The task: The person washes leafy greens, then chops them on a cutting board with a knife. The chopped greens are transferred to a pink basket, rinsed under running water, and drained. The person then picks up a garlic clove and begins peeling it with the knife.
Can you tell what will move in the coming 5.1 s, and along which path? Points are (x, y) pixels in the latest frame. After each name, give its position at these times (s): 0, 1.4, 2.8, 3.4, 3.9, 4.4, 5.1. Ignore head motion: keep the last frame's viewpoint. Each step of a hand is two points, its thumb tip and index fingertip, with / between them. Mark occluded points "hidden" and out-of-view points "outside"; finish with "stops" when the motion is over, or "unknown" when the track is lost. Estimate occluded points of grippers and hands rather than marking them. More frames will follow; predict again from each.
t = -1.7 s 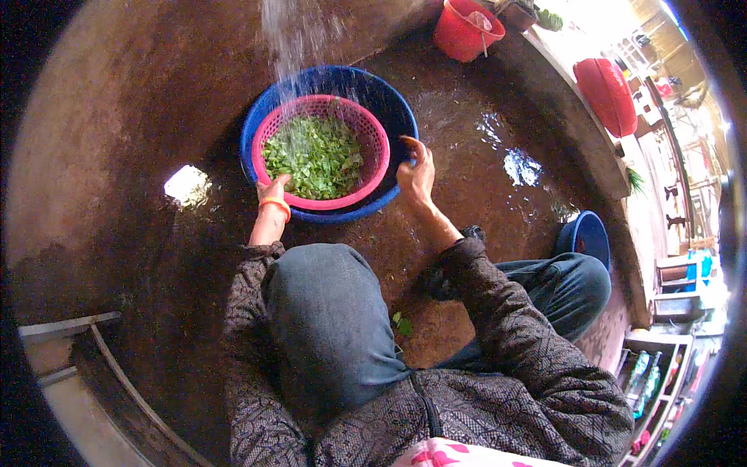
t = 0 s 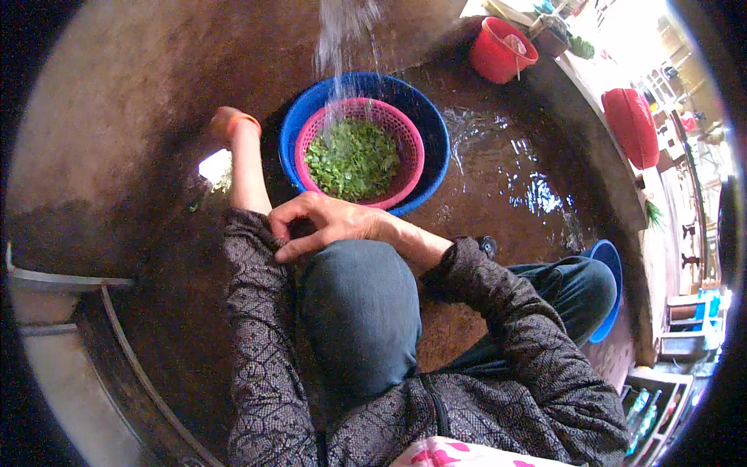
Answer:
pink plastic basket: (360, 154) (360, 154) (359, 153) (357, 153) (358, 157) (368, 177) (368, 180)
chopped leafy greens: (353, 160) (353, 160) (352, 160) (351, 159) (347, 165) (357, 181) (350, 195)
left hand: (237, 110)/(238, 117) (439, 204)/(456, 176) (310, 174)/(297, 149) (309, 171)/(298, 149) (318, 187)/(296, 163) (326, 207)/(302, 183) (316, 192)/(303, 186)
right hand: (283, 263)/(288, 248) (355, 167)/(357, 166) (385, 41)/(391, 43) outside (359, 49)/(356, 46) (393, 221)/(404, 214) (349, 202)/(360, 171)

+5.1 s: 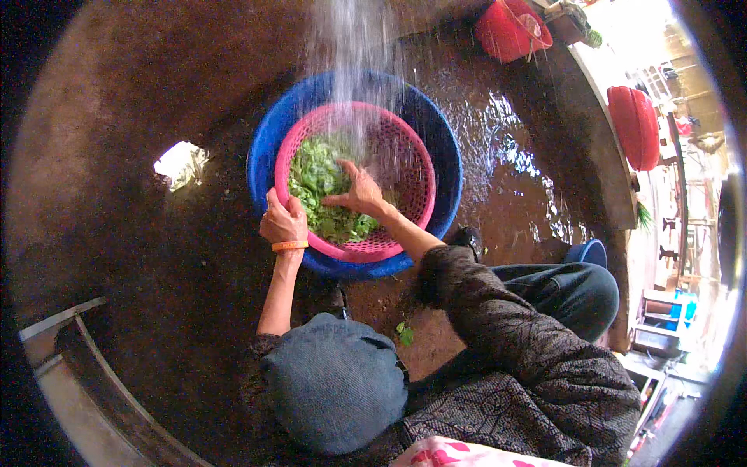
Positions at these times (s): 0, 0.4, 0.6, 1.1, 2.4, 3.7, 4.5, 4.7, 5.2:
chopped leafy greens: (330, 190) (345, 200) (342, 208) (347, 206) (357, 188) (353, 189) (359, 189) (356, 178) (349, 177)
left hand: (290, 194)/(274, 187) (302, 204)/(285, 199) (296, 202)/(280, 193) (301, 202)/(283, 192) stops
right hand: (330, 201)/(343, 161) (328, 195)/(338, 156) (333, 228)/(334, 184) (361, 212)/(358, 172) (370, 232)/(343, 215) (374, 205)/(368, 169) (353, 175)/(357, 136) (359, 234)/(331, 213) (374, 219)/(343, 200)

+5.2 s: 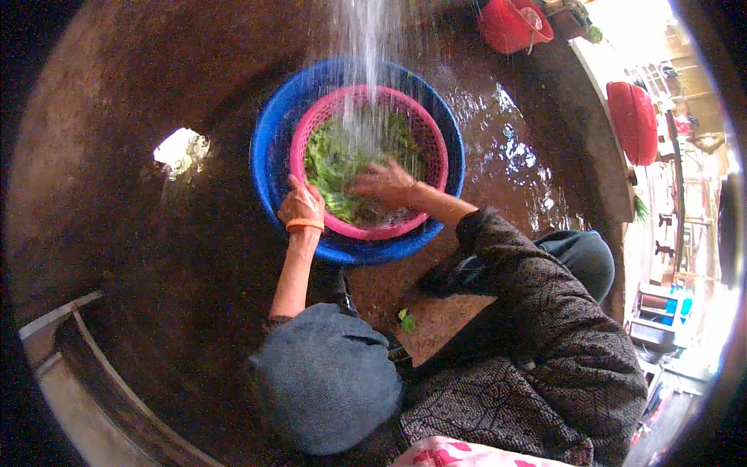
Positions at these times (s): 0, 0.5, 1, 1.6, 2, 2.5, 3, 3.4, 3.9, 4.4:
pink plastic basket: (368, 162) (370, 167) (369, 167) (367, 166) (371, 169) (370, 173) (373, 173) (364, 191) (401, 386) (331, 218)
chopped leafy greens: (353, 163) (366, 181) (353, 185) (359, 186) (364, 177) (366, 184) (368, 176) (356, 200) (386, 405) (312, 210)
left hand: (308, 184)/(291, 179) (309, 183)/(294, 177) (310, 181)/(295, 177) (312, 183)/(293, 176) (312, 178)/(295, 171) (314, 180)/(299, 174) (316, 182)/(303, 180) (320, 196)/(310, 186) (321, 243)/(308, 223) (255, 261)/(248, 253)
right hand: (380, 206)/(348, 187) (353, 184)/(331, 147) (337, 165)/(349, 130) (361, 178)/(344, 158) (398, 59)/(398, 51) unknown

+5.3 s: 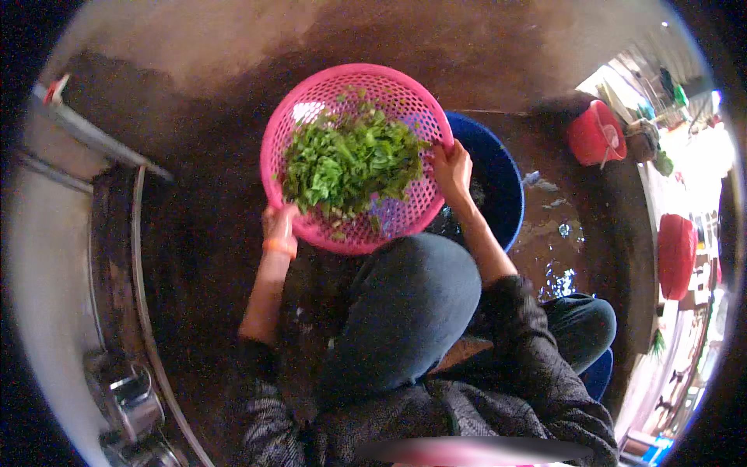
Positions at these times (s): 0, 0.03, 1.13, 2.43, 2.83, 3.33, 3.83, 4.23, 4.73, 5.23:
pink plastic basket: (357, 159) (356, 157) (107, 270) (107, 270) hidden hidden hidden hidden hidden hidden
chopped leafy greens: (351, 161) (352, 158) (103, 274) hidden hidden hidden hidden hidden hidden hidden
large blue basin: (473, 187) (473, 187) (473, 173) (430, 154) (430, 154) (426, 140) (483, 205) (505, 264) (503, 330) (503, 363)
left hand: (295, 203)/(290, 192) (294, 204)/(288, 193) (219, 191)/(216, 179) outside (428, 6)/outside (387, 110)/(373, 112) (462, 131)/(459, 127) (497, 187)/(500, 185) (539, 264)/(542, 264) (564, 318)/(566, 315)
right hand: (435, 139)/(436, 143) (431, 136)/(433, 139) (516, 193)/(521, 188) (485, 257)/(485, 253) (477, 201)/(464, 199) (493, 195)/(480, 196) (505, 279)/(496, 280) (510, 339)/(497, 341) (471, 394)/(462, 394) (456, 415)/(447, 413)

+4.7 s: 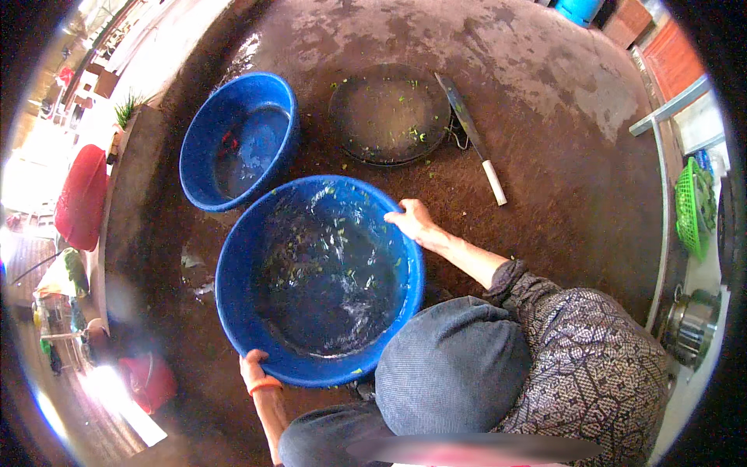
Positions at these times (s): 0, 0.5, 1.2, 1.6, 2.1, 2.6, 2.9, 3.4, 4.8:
large blue basin: (320, 280) (338, 243) (339, 246) (340, 244) (342, 239) (339, 225) (335, 240) (298, 296) (262, 324)
long knife with pale handle: (472, 135) (472, 135) (472, 135) (471, 129) (404, 148) (395, 131) (402, 148) (443, 102) (362, 154)
left hand: (263, 353)/(256, 341) (247, 296)/(241, 289) (258, 311)/(252, 304) (261, 310)/(256, 301) (259, 298)/(255, 289) (240, 247)/(242, 246) (246, 293)/(245, 294) (251, 367)/(253, 368) (190, 385)/(189, 375)
right hand: (387, 217)/(396, 217) (415, 193)/(422, 197) (463, 164)/(474, 154) (478, 159)/(483, 161) (425, 167)/(431, 159) (400, 146)/(400, 144) (417, 162)/(424, 165) (453, 132)/(454, 125) (395, 176)/(382, 156)

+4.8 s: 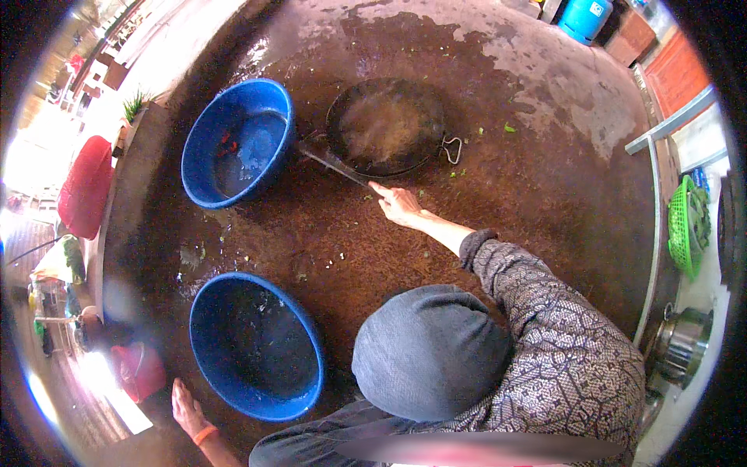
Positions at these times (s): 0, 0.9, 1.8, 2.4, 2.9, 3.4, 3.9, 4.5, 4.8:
long knife with pale handle: (354, 177) (429, 155) stops
left hand: (178, 389)/(177, 380) (328, 427)/(314, 397) (303, 404)/(302, 385) (350, 424)/(354, 402) (237, 441)/(233, 416) (373, 161)/(360, 165) outside outside outside
right hand: (385, 201)/(373, 180) (442, 305)/(446, 299) (436, 327)/(446, 307) (479, 324)/(483, 322) (624, 293)/(621, 299) (630, 111)/(628, 124) (564, 1)/(568, 10) outside outside

